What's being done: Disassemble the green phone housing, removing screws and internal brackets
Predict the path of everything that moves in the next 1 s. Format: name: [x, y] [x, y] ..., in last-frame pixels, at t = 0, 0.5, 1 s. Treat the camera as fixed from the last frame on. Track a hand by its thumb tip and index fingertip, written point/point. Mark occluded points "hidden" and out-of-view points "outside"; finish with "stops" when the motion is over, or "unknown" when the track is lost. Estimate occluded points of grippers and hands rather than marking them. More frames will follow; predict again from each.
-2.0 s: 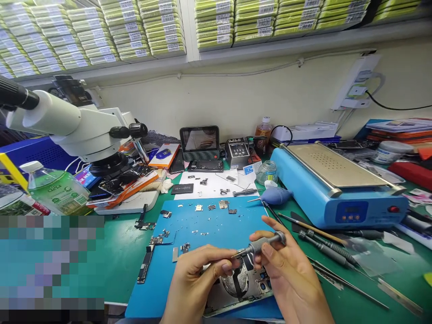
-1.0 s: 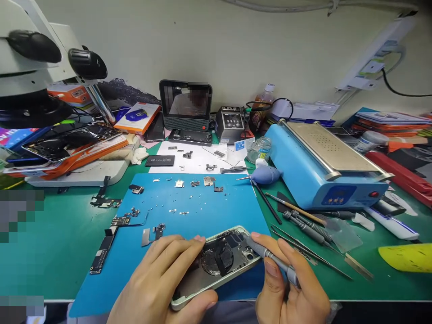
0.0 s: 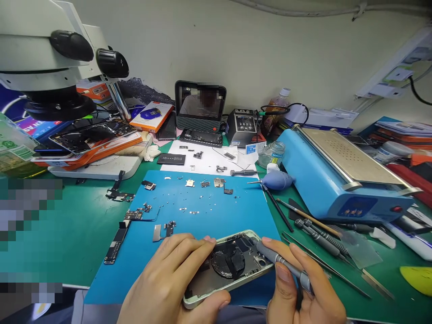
right hand: [277, 258]/[276, 244] [271, 256]/[288, 241] [276, 251]/[292, 240]

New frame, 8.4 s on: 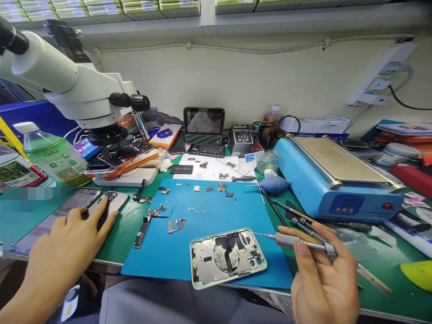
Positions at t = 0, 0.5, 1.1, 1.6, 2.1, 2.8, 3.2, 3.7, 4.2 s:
green phone housing: [227, 258] [227, 258] [228, 256] [227, 244] stops
gray precision screwdriver: [297, 242] [284, 228] [244, 211] [267, 224] [258, 226] [256, 228] [256, 227] [257, 228] [255, 230]
right hand: [297, 237]/[312, 223] [280, 228]/[290, 217] [243, 211]/[241, 206] [263, 214]/[276, 198] [258, 215]/[265, 200] [254, 219]/[263, 200] [255, 222]/[262, 201] [260, 216]/[265, 199] [255, 219]/[263, 200]

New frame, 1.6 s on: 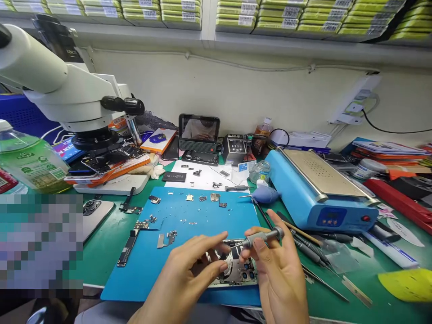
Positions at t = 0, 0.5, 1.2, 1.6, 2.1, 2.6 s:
gray precision screwdriver: [260, 238] [251, 240] [249, 243] [249, 242] [250, 243] [248, 246]
left hand: [224, 262]/[232, 236] [224, 258]/[233, 252] [226, 260]/[233, 253] [226, 263]/[235, 252] [229, 267]/[237, 251] [226, 263]/[238, 257]
right hand: [257, 230]/[268, 211] [252, 231]/[257, 212] [248, 234]/[255, 213] [248, 237]/[255, 214] [254, 231]/[258, 212] [249, 235]/[255, 213]

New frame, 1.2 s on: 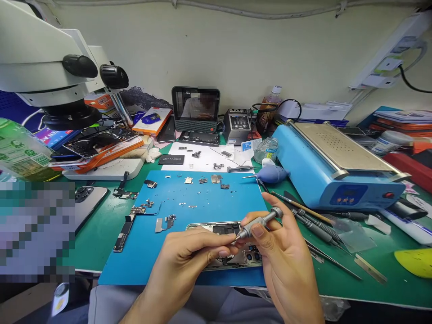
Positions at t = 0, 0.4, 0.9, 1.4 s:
right hand: [256, 217]/[263, 193] [256, 219]/[262, 194] [264, 214]/[267, 192] [257, 218]/[264, 193]

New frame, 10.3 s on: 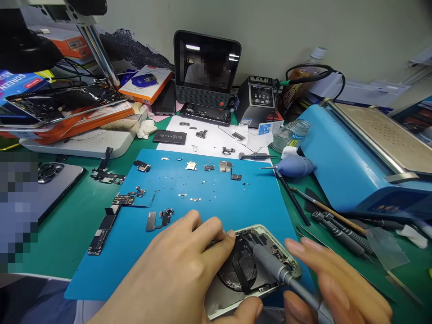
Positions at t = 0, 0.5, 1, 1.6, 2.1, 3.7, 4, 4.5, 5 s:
green phone housing: [246, 272] [247, 271] [243, 275] [240, 272] [235, 257] hidden [231, 271] stops
gray precision screwdriver: hidden hidden [347, 284] [315, 251] [254, 201] [292, 212] [279, 232] [272, 234] [270, 235]
left hand: [243, 286]/[236, 252] [245, 284]/[235, 252] [238, 304]/[236, 239] [231, 310]/[224, 255] [235, 287]/[231, 254] unknown

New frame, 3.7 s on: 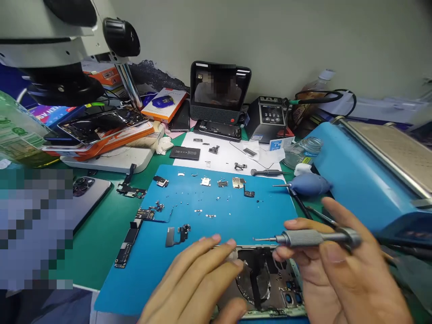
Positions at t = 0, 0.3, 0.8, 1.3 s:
gray precision screwdriver: [311, 238] [299, 258] [291, 260] [289, 261]
right hand: [320, 235]/[323, 204] [308, 253]/[303, 212] [300, 253]/[294, 210] [299, 247]/[291, 211]

